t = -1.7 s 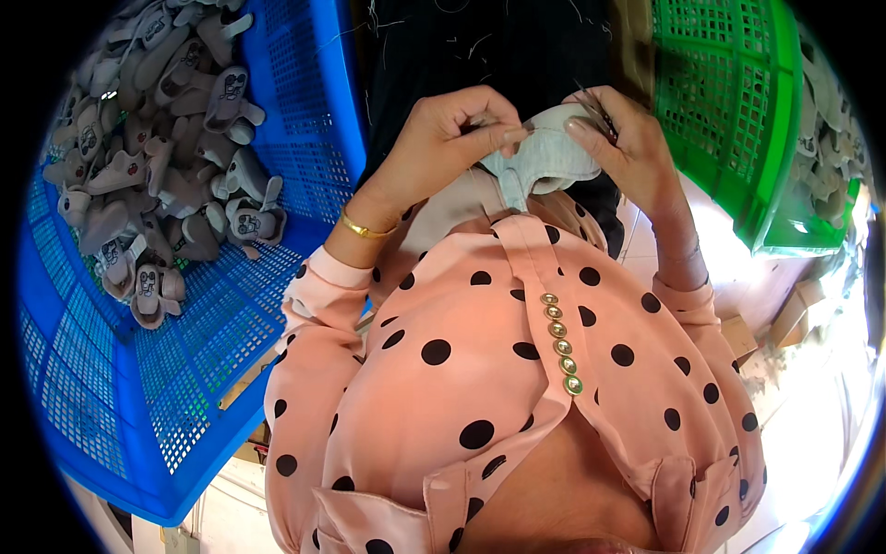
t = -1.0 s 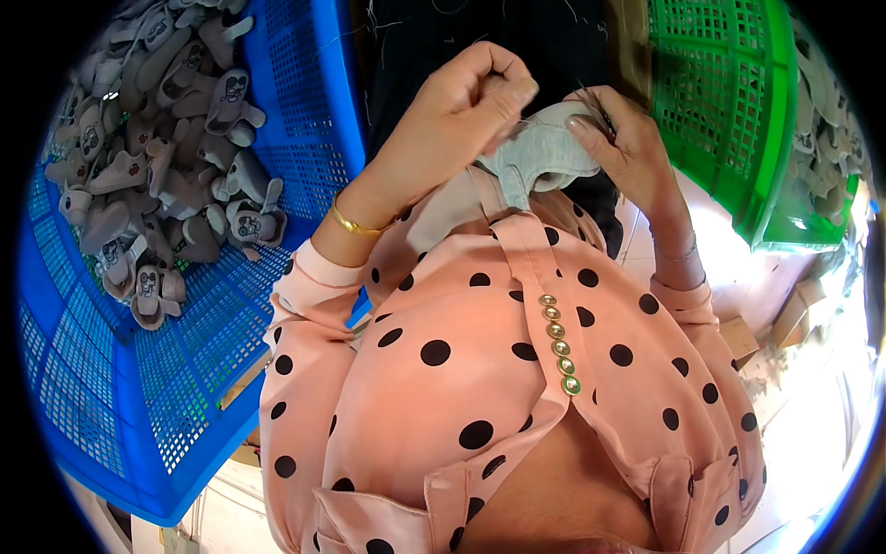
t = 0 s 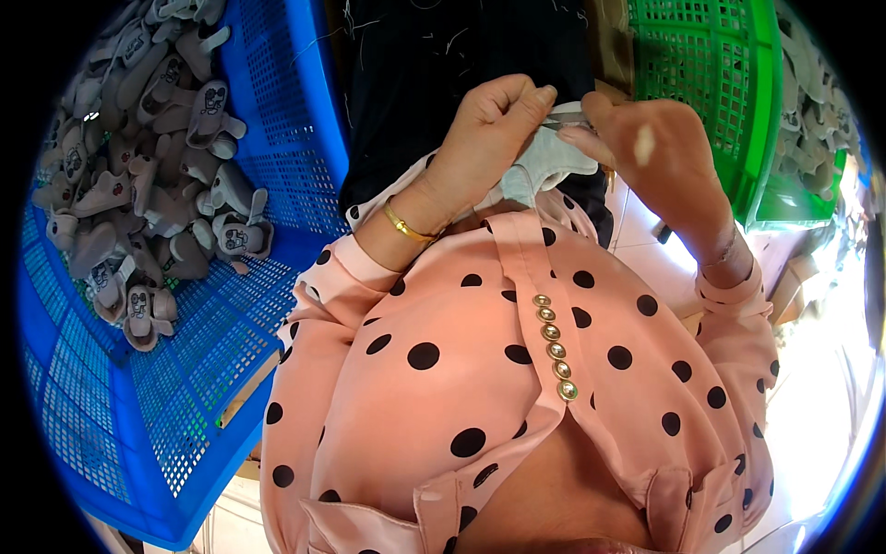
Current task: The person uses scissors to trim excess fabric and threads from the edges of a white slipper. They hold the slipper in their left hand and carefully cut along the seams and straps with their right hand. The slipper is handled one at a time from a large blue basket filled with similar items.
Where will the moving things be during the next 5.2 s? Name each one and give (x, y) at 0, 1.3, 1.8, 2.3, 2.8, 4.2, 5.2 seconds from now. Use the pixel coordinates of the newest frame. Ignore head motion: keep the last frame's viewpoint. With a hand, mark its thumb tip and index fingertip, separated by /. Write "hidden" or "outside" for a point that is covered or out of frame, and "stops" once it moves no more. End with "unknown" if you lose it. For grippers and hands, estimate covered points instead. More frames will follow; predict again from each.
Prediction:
white fabric slipper with strap: (545, 158) (543, 95) (545, 150) (521, 145) (508, 139) (503, 126) (516, 150)
small metal thread scissors: (572, 120) (639, 89) (573, 48) (556, 52) (534, 114) hidden (570, 96)
left hand: (552, 96)/(528, 131) (508, 143)/(507, 104) (525, 154)/(511, 141) (499, 123)/(497, 104) (480, 98)/(484, 98) (415, 65)/(422, 62) (504, 100)/(511, 105)
right hand: (566, 139)/(617, 132) (589, 126)/(577, 125) (537, 65)/(542, 95) (531, 59)/(522, 88) (524, 134)/(574, 125) (540, 46)/(542, 70) (555, 115)/(613, 118)

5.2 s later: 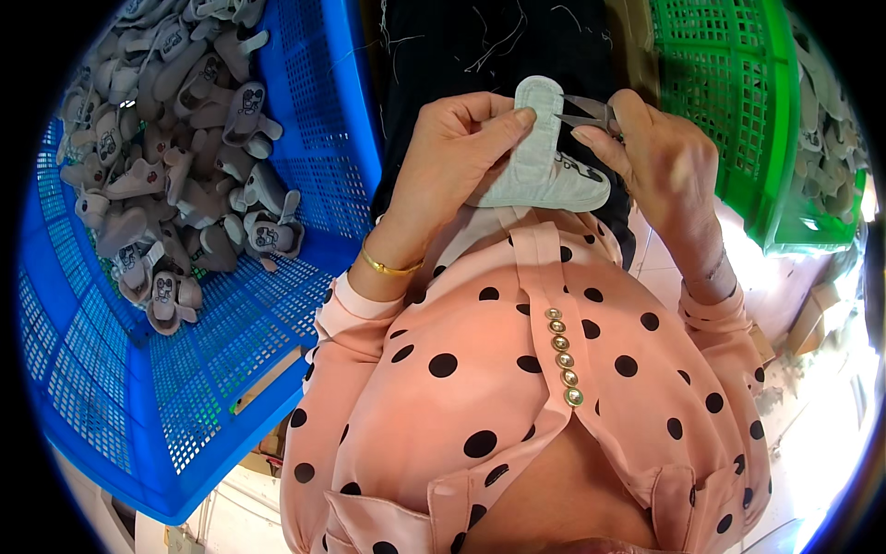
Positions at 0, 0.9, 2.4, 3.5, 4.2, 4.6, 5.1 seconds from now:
small metal thread scissors: (592, 115) (586, 116) (584, 120) (591, 126) (590, 130) (583, 134) (590, 128)
left hand: (529, 117)/(537, 122) (527, 128)/(538, 129) (528, 133)/(541, 117) (532, 134)/(540, 120) (526, 129)/(536, 120) (528, 133)/(536, 122) (520, 133)/(529, 122)
right hand: (578, 133)/(633, 137) (568, 128)/(620, 136) (578, 136)/(632, 138) (584, 144)/(631, 138) stops

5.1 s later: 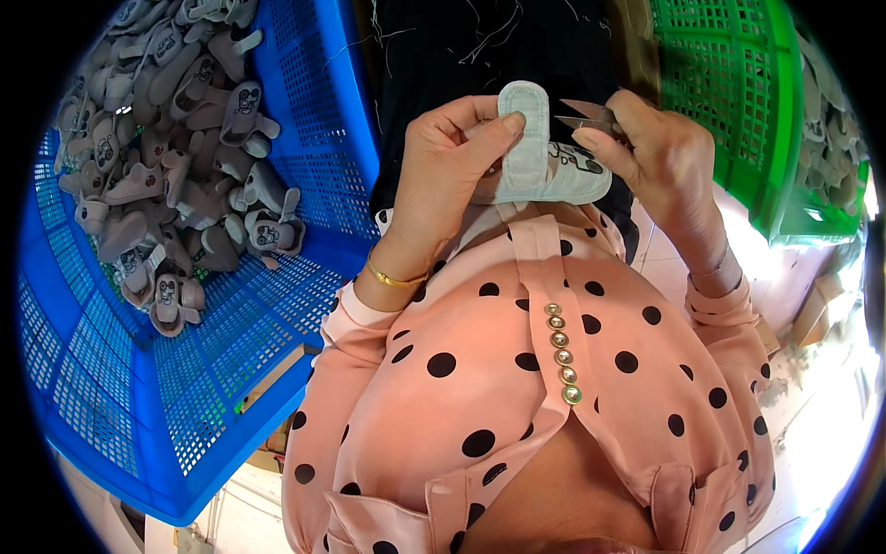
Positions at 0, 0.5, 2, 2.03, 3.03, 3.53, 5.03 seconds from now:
white fabric slipper with strap: (536, 163) (535, 162) (539, 164) (540, 169) (539, 158) (529, 144) outside
small metal thread scissors: (590, 118) (583, 115) (583, 117) (566, 123) (573, 68) (632, 29) hidden
left hand: (518, 124)/(527, 113) (516, 125)/(526, 111) (523, 122)/(533, 115) (525, 123)/(534, 117) (522, 117)/(526, 116) (506, 96)/(516, 96) unknown
right hand: (578, 138)/(625, 135) (573, 131)/(629, 137) (547, 134)/(579, 90) (538, 142)/(569, 92) (565, 88)/(591, 63) (592, 49)/(625, 29) outside

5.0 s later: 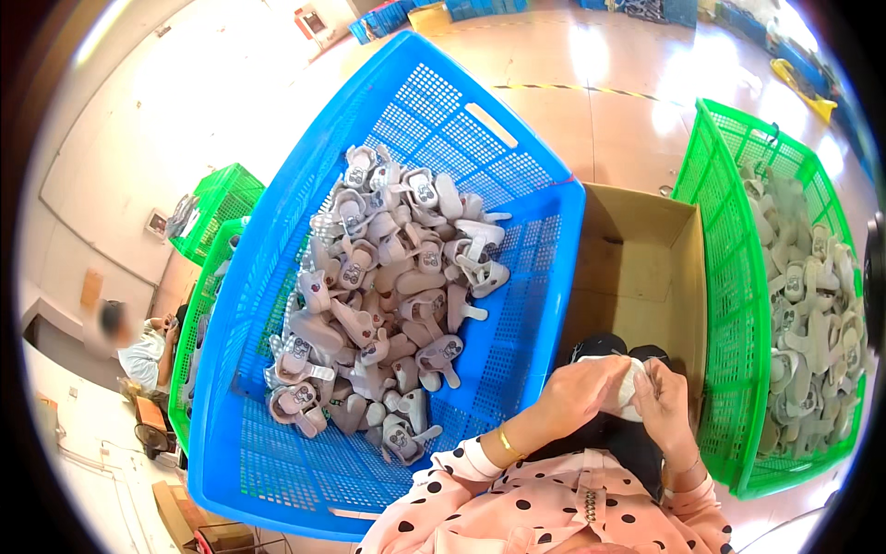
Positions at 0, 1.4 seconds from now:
white fabric slipper with strap: (623, 386) (668, 377)
left hand: (613, 381)/(625, 356) (628, 331)/(636, 323)
right hand: (634, 377)/(638, 388) (705, 353)/(696, 369)

